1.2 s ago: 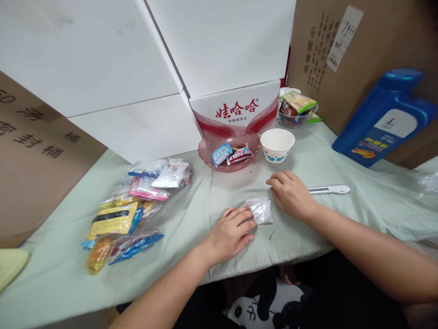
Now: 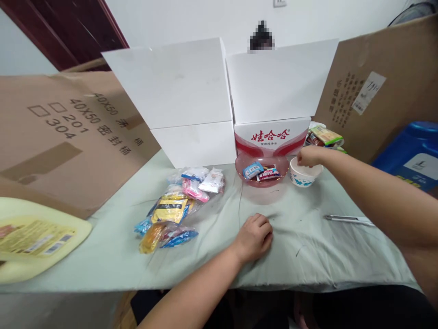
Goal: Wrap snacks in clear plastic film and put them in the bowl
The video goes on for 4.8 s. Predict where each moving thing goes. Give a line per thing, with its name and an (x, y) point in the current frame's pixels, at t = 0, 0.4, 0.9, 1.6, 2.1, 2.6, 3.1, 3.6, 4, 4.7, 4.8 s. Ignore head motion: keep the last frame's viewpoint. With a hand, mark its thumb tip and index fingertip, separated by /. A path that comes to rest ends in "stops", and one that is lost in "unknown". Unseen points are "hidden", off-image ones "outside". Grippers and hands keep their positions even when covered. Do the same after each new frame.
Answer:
white snack packet: (212, 181) (212, 181) (242, 197) (290, 223) (283, 225) (292, 224) (281, 216) (282, 217) (282, 218) stops
clear plastic film sheet: (212, 181) (212, 181) (241, 197) (292, 222) (284, 225) (292, 223) (289, 208) (283, 207) (283, 202) (284, 243) (284, 246)
left hand: (270, 234)/(271, 236) (271, 235)/(273, 235) (271, 237)/(272, 238) (278, 236)/(282, 226) (281, 237)/(283, 220) (285, 239)/(289, 222) (245, 212)/(244, 214) (260, 216)/(267, 207) (252, 213)/(256, 215) (262, 231)/(268, 220) (262, 235)/(271, 217)
right hand: (299, 167)/(299, 168) (226, 205)/(210, 174) (253, 203)/(240, 195) (341, 215)/(335, 214) (300, 227)/(291, 225) (302, 225)/(294, 208) (318, 200)/(320, 208) (301, 224)/(297, 216) (311, 214)/(306, 214) (317, 242)/(325, 249) (309, 226)/(307, 229)

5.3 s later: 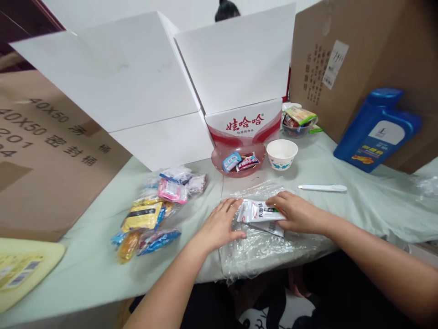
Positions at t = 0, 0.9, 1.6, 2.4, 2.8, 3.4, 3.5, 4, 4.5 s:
white snack packet: (261, 212) (254, 219) (239, 162) (243, 162) stops
clear plastic film sheet: (261, 238) (251, 242) (262, 215) (253, 218) (259, 207) (262, 212) (260, 211) (261, 205) (266, 205)
left hand: (243, 233)/(243, 200) (244, 238)/(241, 206) (244, 242)/(242, 207) (229, 206)/(227, 195) (237, 237)/(237, 217) (231, 209)/(227, 209) (229, 201)/(226, 198) (239, 201)/(239, 197) (254, 222)/(255, 202)
right hand: (279, 220)/(267, 206) (266, 235)/(255, 209) (241, 166)/(237, 154) (271, 234)/(265, 194) (295, 221)/(283, 204) (297, 213)/(294, 210) (293, 199)/(291, 197) (289, 195)/(287, 190) (285, 214)/(281, 202)

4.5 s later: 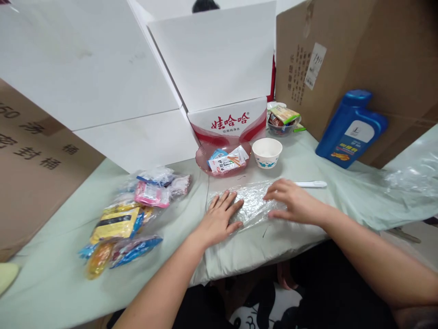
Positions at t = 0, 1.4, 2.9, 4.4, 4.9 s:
clear plastic film sheet: (252, 204) (242, 197) (257, 215) (239, 210) (245, 213)
left hand: (240, 222)/(242, 201) (205, 198)/(207, 198) (262, 267)/(273, 232) (231, 220)/(237, 218) (233, 225)/(244, 226)
right hand: (270, 212)/(266, 201) (278, 187)/(277, 187) (256, 183)/(251, 181) (253, 229)/(243, 228) (254, 216)/(246, 212)

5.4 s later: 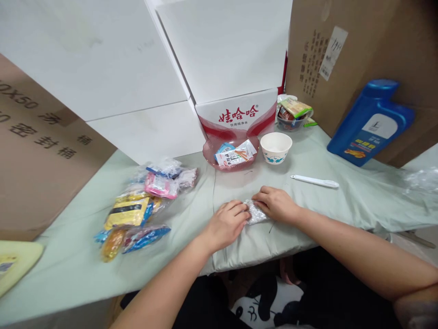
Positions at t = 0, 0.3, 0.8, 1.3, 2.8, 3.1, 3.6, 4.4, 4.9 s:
clear plastic film sheet: (254, 212) (249, 213) (269, 140) hidden hidden hidden hidden hidden hidden
pink snack packet: (161, 186) (161, 186) (161, 186) (155, 187) (256, 204) (253, 205) (256, 208) (253, 209) (252, 180)
clear plastic film sheet: (161, 186) (161, 186) (161, 186) (155, 187) (253, 204) (251, 207) (254, 191) (247, 198) (260, 212)
left hand: (244, 219)/(253, 217) (244, 220)/(248, 221) (236, 212)/(238, 215) (170, 194)/(173, 181) (206, 198)/(205, 189) (230, 208)/(234, 208) (234, 211)/(237, 205) (243, 222)/(240, 201) (236, 248)/(236, 207)
right hand: (257, 200)/(255, 198) (255, 216)/(249, 212) (275, 144)/(272, 142) (307, 184)/(306, 175) (285, 185)/(280, 178) (274, 204)/(265, 188) (282, 184)/(274, 182) (264, 221)/(251, 194) (265, 176)/(256, 173)

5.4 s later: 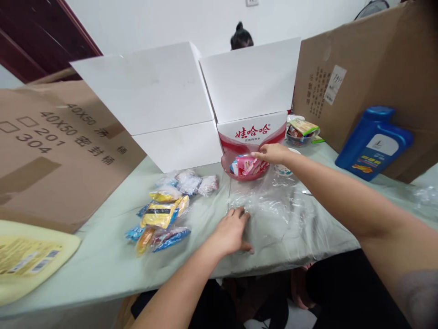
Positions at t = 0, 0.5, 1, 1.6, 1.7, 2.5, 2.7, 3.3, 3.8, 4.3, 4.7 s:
clear plastic film sheet: (268, 212) (247, 216) (258, 225) (267, 226) (263, 228) (260, 215) (257, 202) (262, 205) (266, 221) (257, 213) (256, 211)
left hand: (250, 253)/(250, 216) (232, 242)/(238, 218) (246, 244)/(262, 224) (253, 229)/(259, 214) (250, 223)/(248, 207) (236, 236)/(241, 238) (232, 223)/(233, 219) (239, 214)/(236, 205) (241, 234)/(243, 234) (230, 208)/(229, 204) (223, 201)/(222, 196)
right hand: (250, 155)/(260, 153) (288, 202)/(286, 203) (272, 231)/(260, 215) (285, 224)/(272, 213) (288, 246)/(273, 225) (298, 243)/(282, 221) (300, 219)/(294, 221) (289, 194)/(287, 192) (301, 234)/(297, 238) (287, 199)/(280, 195) (287, 197)/(285, 197)

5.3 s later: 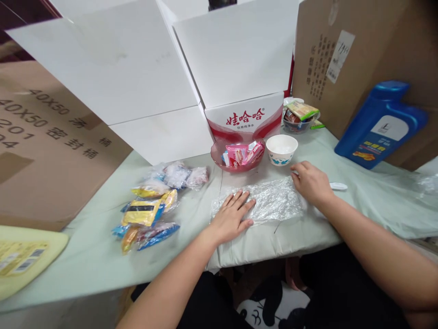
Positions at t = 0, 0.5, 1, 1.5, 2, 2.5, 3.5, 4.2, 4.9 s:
clear plastic film sheet: (266, 201) (250, 204) (254, 199) (252, 195) (249, 196) (266, 214) (260, 213) (263, 215) (258, 214)
left hand: (253, 221)/(254, 201) (235, 213)/(231, 191) (215, 221)/(220, 223) (219, 197)/(216, 196) (209, 196)/(208, 191) (248, 216)/(246, 201) (270, 252)/(273, 226) (258, 247)/(263, 231) (245, 221)/(256, 222)
right hand: (291, 173)/(289, 170) (274, 229)/(264, 193) (296, 207)/(296, 212) (290, 189)/(289, 195) (284, 186)/(288, 182) (297, 217)/(279, 204) (266, 189)/(260, 192) (259, 199)/(255, 199) (263, 227)/(259, 218)

